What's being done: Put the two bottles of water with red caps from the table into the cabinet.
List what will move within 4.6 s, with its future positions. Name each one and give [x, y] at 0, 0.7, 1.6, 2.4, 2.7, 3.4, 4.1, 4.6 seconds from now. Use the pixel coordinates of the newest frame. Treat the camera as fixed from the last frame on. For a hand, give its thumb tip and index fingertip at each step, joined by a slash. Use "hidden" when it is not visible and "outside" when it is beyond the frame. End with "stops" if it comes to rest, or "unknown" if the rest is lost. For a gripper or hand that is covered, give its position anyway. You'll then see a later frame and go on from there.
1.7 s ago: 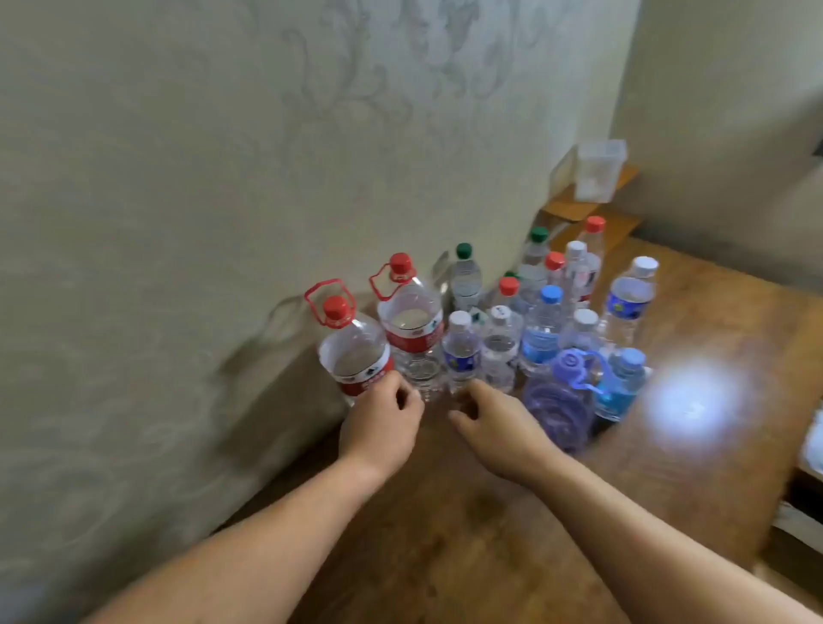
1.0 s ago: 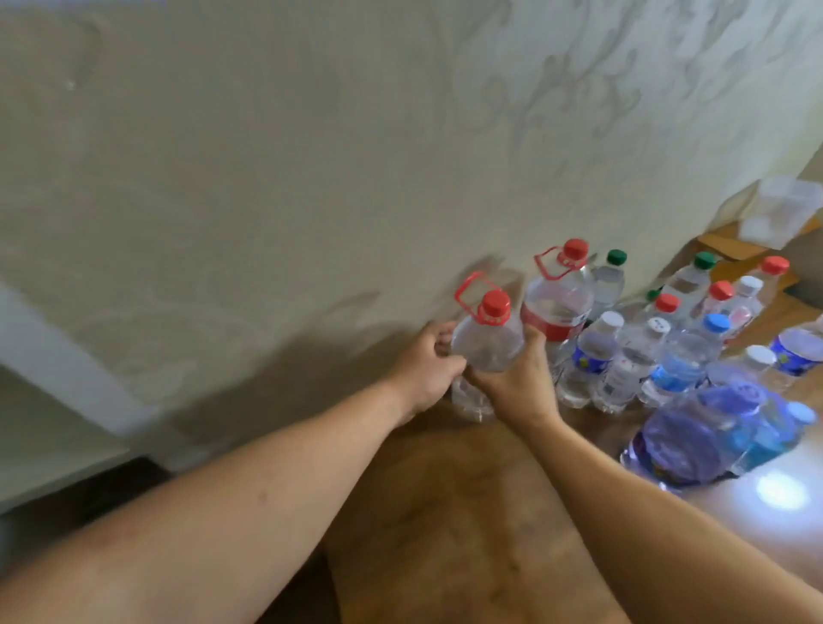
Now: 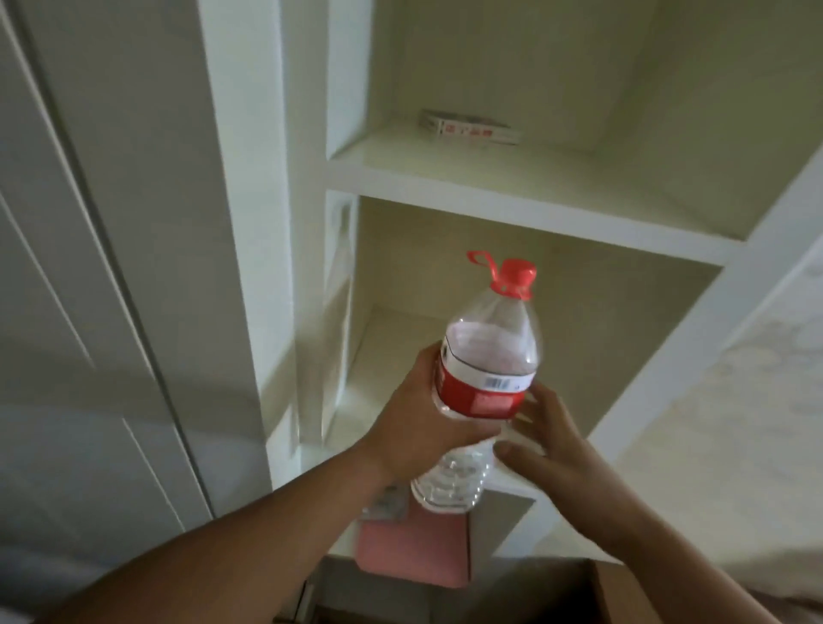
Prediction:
large red-capped water bottle with handle: [482, 383] [412, 275] [406, 250] hidden hidden hidden hidden [398, 258]
large red-capped water bottle with handle: outside outside outside outside outside outside outside [759, 505]
left hand: [500, 434]/[462, 349] [407, 322]/[380, 297] [413, 312]/[383, 291] outside outside outside outside unknown
right hand: [488, 455]/[509, 382] [408, 326]/[427, 318] [410, 325]/[422, 321] outside outside outside outside unknown

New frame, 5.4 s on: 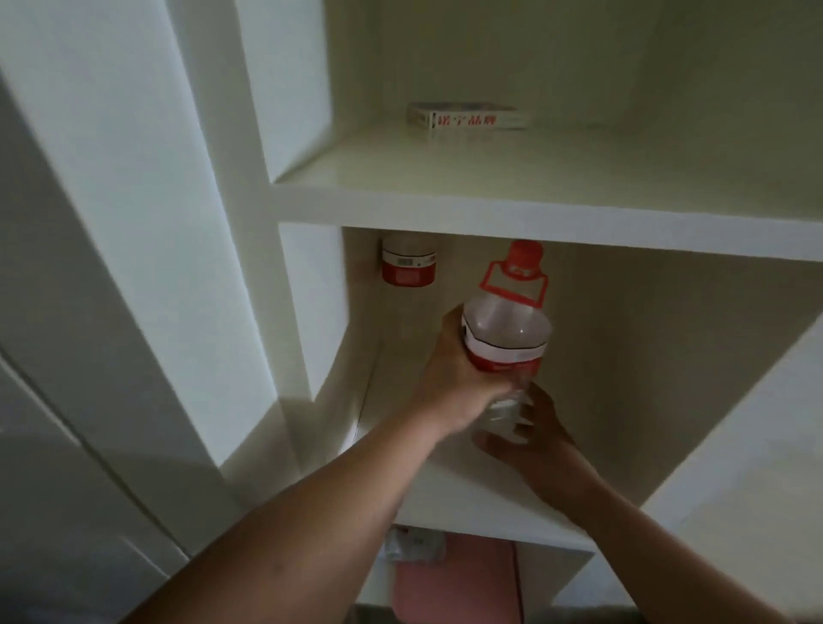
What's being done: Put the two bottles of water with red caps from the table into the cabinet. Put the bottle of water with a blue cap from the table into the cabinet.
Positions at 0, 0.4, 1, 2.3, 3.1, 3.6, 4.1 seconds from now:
large red-capped water bottle with handle: [505, 341] [489, 290] [460, 274] stops
left hand: [538, 377]/[495, 314] [501, 313]/[461, 288] [467, 329]/[441, 304] outside outside outside outside
right hand: [475, 446]/[513, 379] [463, 344]/[503, 328] [440, 329]/[488, 306] outside outside outside outside

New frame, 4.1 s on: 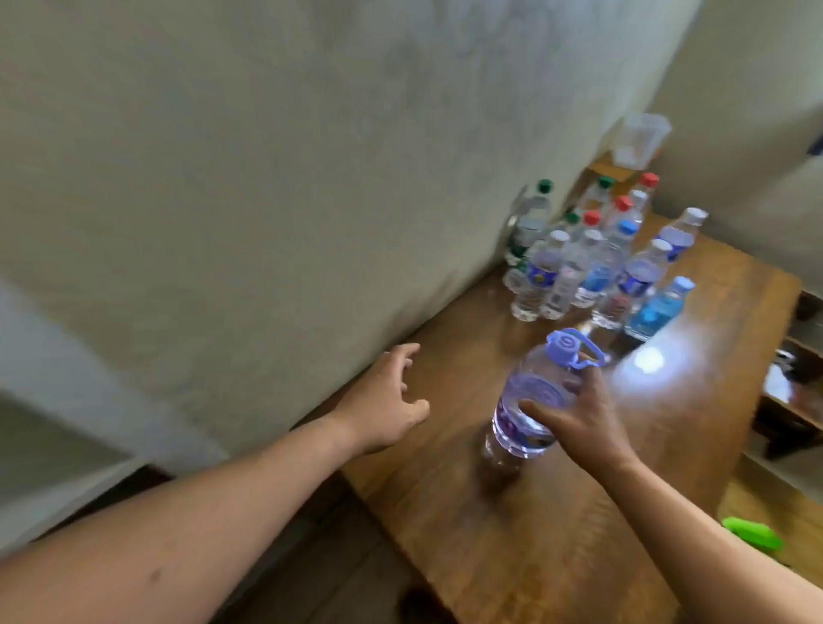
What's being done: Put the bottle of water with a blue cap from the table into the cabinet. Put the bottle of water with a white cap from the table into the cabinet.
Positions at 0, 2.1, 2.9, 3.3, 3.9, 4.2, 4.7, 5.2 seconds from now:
large blue-tinted bottle with blue cap: [538, 396] outside outside stops
left hand: [433, 403]/[418, 343] outside outside outside [359, 362]/[346, 365] [406, 368]/[415, 350] [559, 293]/[528, 258] [548, 283]/[536, 260]

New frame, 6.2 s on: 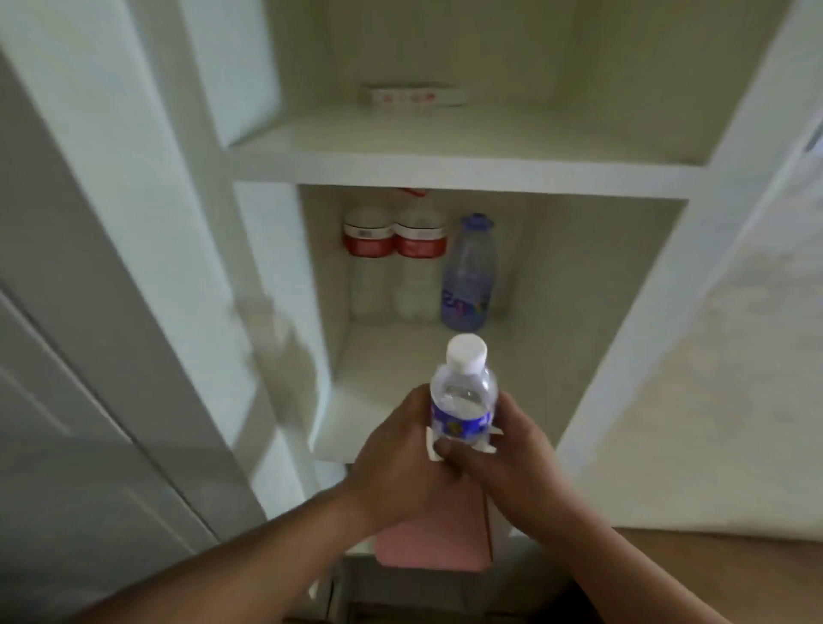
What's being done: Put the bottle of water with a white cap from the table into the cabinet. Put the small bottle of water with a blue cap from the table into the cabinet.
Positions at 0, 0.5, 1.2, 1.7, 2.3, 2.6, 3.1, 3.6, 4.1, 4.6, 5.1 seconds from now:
white-capped bottle with blue label: [463, 405] [395, 341] [356, 291] stops
small blue-capped bottle with teal label: outside outside outside outside outside outside outside outside outside outside [519, 424]
left hand: [458, 461]/[462, 397] [388, 390]/[380, 361] [357, 338]/[350, 326] [391, 368]/[401, 356] [778, 546]/[759, 548] outside outside outside outside outside [520, 446]/[517, 401]
right hand: [444, 454]/[458, 403] [381, 374]/[399, 352] [356, 328]/[367, 304] [397, 359]/[396, 352] [780, 523]/[753, 514] outside outside outside outside outside [500, 458]/[517, 399]

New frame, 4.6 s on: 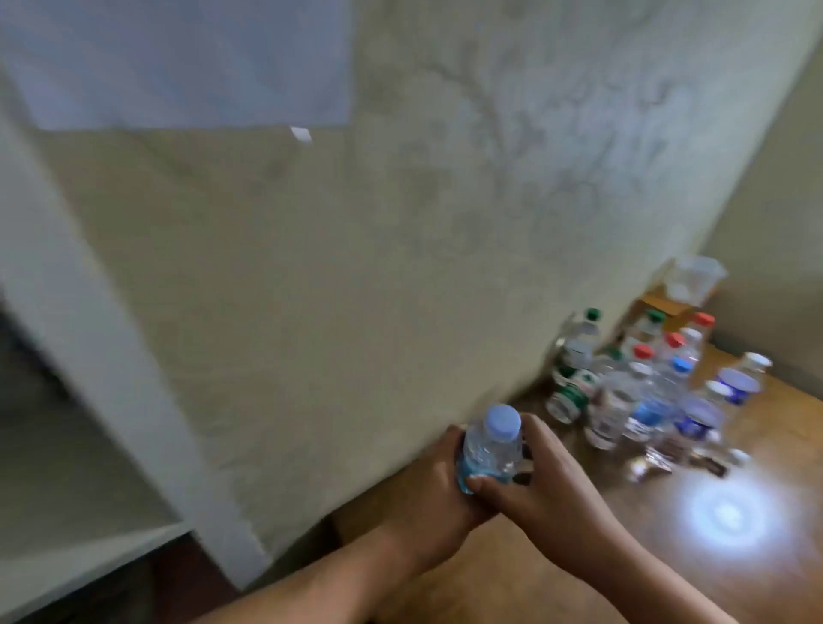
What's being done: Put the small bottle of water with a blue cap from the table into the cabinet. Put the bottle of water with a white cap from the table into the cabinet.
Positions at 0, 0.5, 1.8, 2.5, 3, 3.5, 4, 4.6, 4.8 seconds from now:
small blue-capped bottle with teal label: [489, 453] outside outside outside stops
white-capped bottle with blue label: [694, 422] [694, 422] [694, 422] [694, 422] [694, 422] [694, 422] [690, 423] [683, 503] [617, 511]
left hand: [509, 490]/[490, 448] [14, 563]/[7, 502] outside outside [420, 623]/[421, 620] [661, 526]/[642, 489] [685, 459]/[671, 424] [676, 547]/[659, 496] [618, 560]/[598, 512]
right hand: [474, 489]/[493, 443] outside outside [12, 534]/[23, 502] outside [698, 524]/[710, 524] [676, 431]/[697, 412] [663, 518]/[669, 493] [601, 535]/[607, 502]

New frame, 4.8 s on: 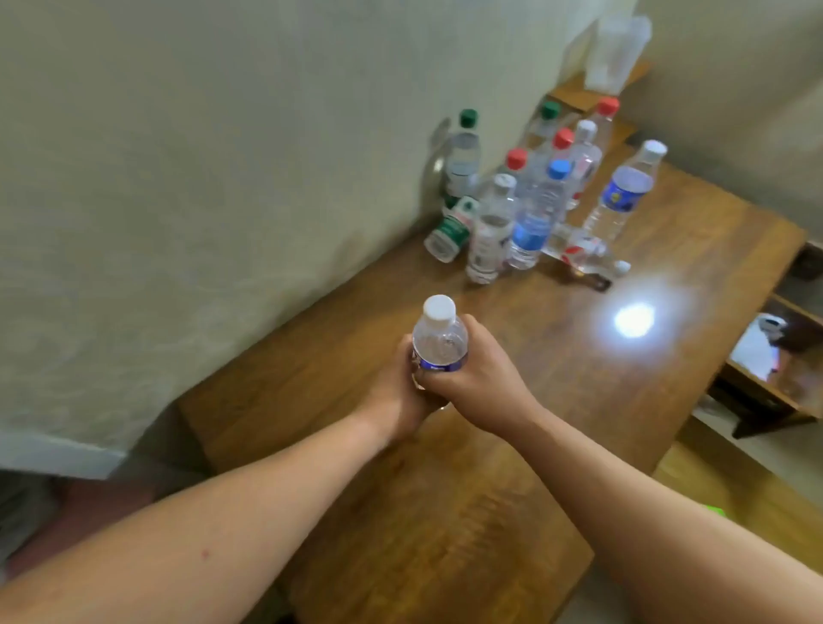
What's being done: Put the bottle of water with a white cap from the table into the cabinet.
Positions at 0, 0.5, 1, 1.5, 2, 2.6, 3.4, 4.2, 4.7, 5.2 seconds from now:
white-capped bottle with blue label: [440, 351] outside outside outside outside outside outside hidden hidden hidden
white-capped bottle with blue label: [625, 193] [625, 193] [625, 193] [625, 193] [625, 193] [625, 193] [625, 193] [625, 193] [625, 193] [659, 183]
left hand: [451, 395]/[439, 353] outside outside outside outside outside outside [515, 311]/[511, 308] [603, 244]/[597, 233] [615, 257]/[605, 232]
right hand: [419, 378]/[436, 343] outside outside outside outside outside [22, 534]/outside [555, 332]/[559, 333] [610, 219]/[659, 200] [638, 188]/[671, 166]

